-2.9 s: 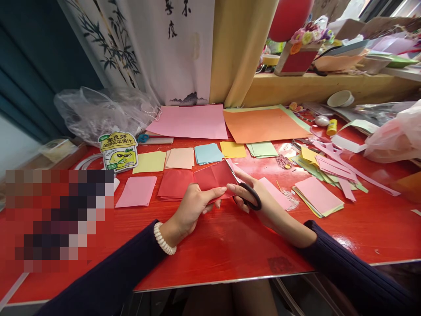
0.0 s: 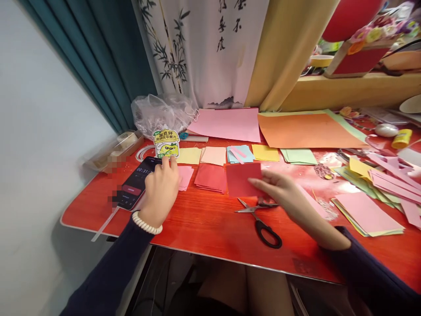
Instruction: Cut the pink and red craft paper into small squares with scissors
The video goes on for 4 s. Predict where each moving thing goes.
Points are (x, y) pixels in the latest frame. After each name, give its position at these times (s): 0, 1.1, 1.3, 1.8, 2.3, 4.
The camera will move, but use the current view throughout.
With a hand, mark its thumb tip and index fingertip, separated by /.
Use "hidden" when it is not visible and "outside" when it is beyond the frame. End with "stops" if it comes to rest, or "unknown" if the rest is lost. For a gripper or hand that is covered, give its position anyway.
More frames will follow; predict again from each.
red paper square: (243, 179) (208, 211) stops
small pink paper offcut: (277, 176) (277, 176) (277, 176) (277, 176) (277, 176) (408, 140)
rectangular pink paper offcut: (313, 202) (313, 202) (313, 202) (313, 202) (313, 202) outside
small pink paper scraps: (238, 154) (239, 155) (238, 154) (242, 153) (248, 182) hidden
left hand: (181, 173)/(175, 161) (238, 157)/(240, 152) (238, 157)/(236, 155) (245, 154)/(238, 154) (250, 183)/(246, 175) (373, 144)/(366, 139)
right hand: (247, 180)/(261, 191) (326, 200)/(322, 198) (325, 200)/(322, 198) (323, 200)/(320, 198) (325, 199)/(321, 198) outside

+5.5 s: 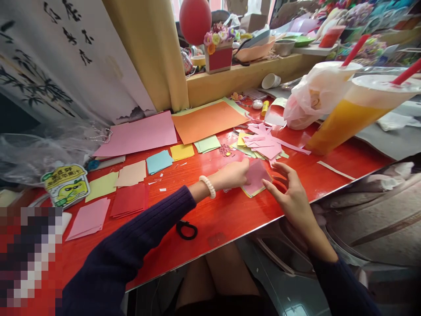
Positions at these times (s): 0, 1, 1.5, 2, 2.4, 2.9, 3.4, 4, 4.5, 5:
pink-topped stack of mixed-color paper squares: (256, 177) (225, 174) (224, 176) (210, 167) (201, 169) (197, 171) (197, 171) (197, 171) (197, 171) hidden
large pink sheet with a cut edge: (137, 135) (137, 135) (137, 135) (137, 135) (137, 135) (134, 129) (135, 122) (128, 107) (99, 71) (215, 233)
left hand: (245, 181)/(249, 174) (211, 185)/(221, 169) (212, 187)/(219, 175) (156, 165)/(156, 164) (145, 153)/(145, 146) (130, 136)/(134, 140) (129, 133)/(128, 138) (118, 125)/(120, 125) (71, 83)/(85, 73) (148, 300)/(162, 299)
right hand: (264, 182)/(273, 163) (225, 179)/(227, 164) (225, 181)/(223, 173) (212, 162)/(209, 162) (203, 162)/(203, 156) (195, 161)/(195, 158) (194, 164)/(192, 162) (194, 163)/(192, 165) (191, 159)/(190, 160) (194, 160)/(190, 161)

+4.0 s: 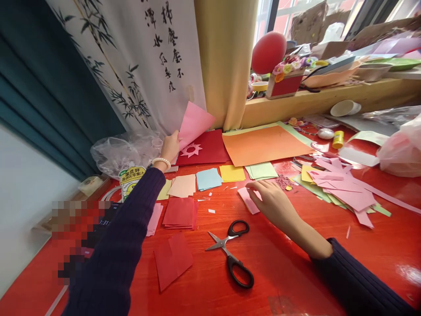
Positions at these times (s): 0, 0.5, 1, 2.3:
large pink sheet with a cut edge: (193, 124) (191, 98) (304, 303) (242, 174)
left hand: (181, 138)/(182, 138) (170, 106)/(180, 99) outside (190, 203)/(185, 212)
right hand: (251, 190)/(247, 190) (251, 186)/(247, 186) (261, 191)/(252, 189) (285, 170)/(270, 162)

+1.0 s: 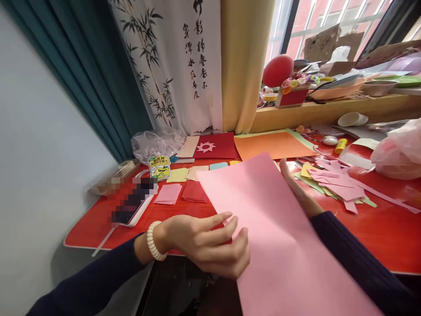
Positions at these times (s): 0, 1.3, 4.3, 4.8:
large pink sheet with a cut edge: (283, 237) (247, 158) hidden (258, 152)
left hand: (232, 253)/(243, 257) (209, 172)/(205, 177) (193, 153)/(192, 150) (213, 143)/(214, 146)
right hand: (262, 173)/(256, 173) (281, 158)/(271, 153) unknown

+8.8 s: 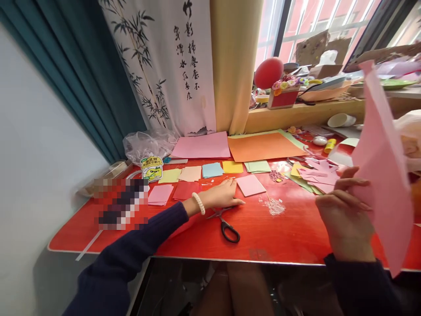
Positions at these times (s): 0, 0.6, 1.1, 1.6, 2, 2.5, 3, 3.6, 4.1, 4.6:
pink-topped stack of mixed-color paper squares: (251, 185) (255, 185) (253, 185) (275, 173) (282, 185) stops
large pink sheet with a cut edge: hidden hidden hidden (381, 167) (385, 174) (395, 170) (418, 184) outside outside (360, 149)
left hand: (245, 204)/(238, 183) (250, 196)/(247, 187) (258, 184)/(254, 183) (267, 176)/(273, 165) (273, 183)/(275, 177) (271, 198)/(270, 198) (275, 177)/(269, 179) (316, 172)/(324, 161) (236, 208)/(239, 204) (185, 236)/(180, 216)

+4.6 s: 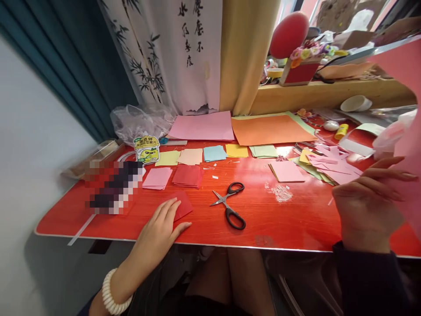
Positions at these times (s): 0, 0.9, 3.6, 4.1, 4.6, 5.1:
black-handled scissors: (229, 205) (229, 205) (137, 131) (137, 152) (130, 155) (130, 155)
red paper square: (182, 206) (189, 177) stops
large pink sheet with a cut edge: (407, 132) (395, 141) hidden hidden (262, 232) (264, 242)
left hand: (186, 221)/(180, 201) (170, 184)/(192, 178) (135, 126)/(140, 126) (134, 139)/(135, 141) (182, 211)/(187, 198) (210, 257)/(224, 252)
right hand: (388, 179)/(415, 175) (400, 177)/(399, 156) unknown

